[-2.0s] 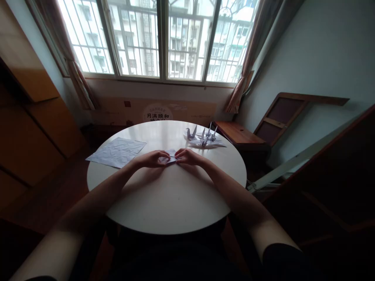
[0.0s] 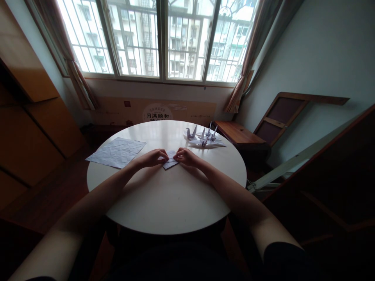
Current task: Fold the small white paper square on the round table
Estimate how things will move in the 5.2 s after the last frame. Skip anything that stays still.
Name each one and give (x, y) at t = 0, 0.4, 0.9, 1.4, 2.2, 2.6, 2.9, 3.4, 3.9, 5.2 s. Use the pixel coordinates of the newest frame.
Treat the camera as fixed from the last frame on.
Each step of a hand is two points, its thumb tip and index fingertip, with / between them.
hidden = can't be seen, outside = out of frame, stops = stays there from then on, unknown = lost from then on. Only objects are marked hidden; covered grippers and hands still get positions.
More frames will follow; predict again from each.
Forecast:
right hand: (175, 160)/(173, 160) (177, 157)/(180, 161) (176, 161)/(173, 160) (180, 156)/(183, 159) (175, 161)/(173, 160) (175, 167)/(173, 161) (175, 167)/(173, 161) (175, 163)/(174, 161) (175, 160)/(175, 161) (173, 157)/(173, 155)

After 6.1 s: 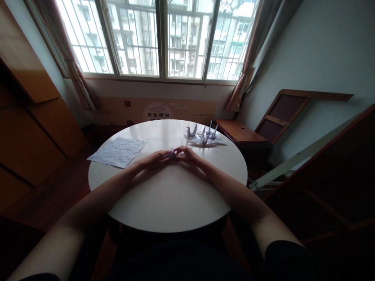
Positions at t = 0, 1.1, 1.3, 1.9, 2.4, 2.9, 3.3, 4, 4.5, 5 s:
left hand: (170, 160)/(175, 156) (168, 160)/(172, 157) (168, 160)/(172, 157) (169, 161)/(171, 158) (169, 160)/(170, 159) (168, 160)/(170, 159) (168, 161)/(170, 159) (168, 160)/(170, 159) (165, 155)/(164, 158) (162, 153)/(159, 158)
right hand: (175, 157)/(173, 154) (179, 157)/(174, 160) (179, 157)/(174, 160) (182, 158)/(177, 160) (179, 158)/(171, 159) stops

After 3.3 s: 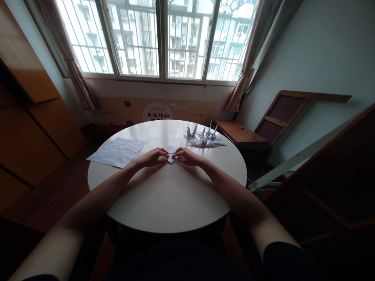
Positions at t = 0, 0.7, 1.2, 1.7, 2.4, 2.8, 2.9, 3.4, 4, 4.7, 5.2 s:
left hand: (167, 161)/(170, 159) (168, 161)/(170, 159) (164, 155)/(163, 158) (162, 154)/(159, 158) (160, 152)/(156, 155) (168, 161)/(172, 154) (170, 163)/(174, 155) stops

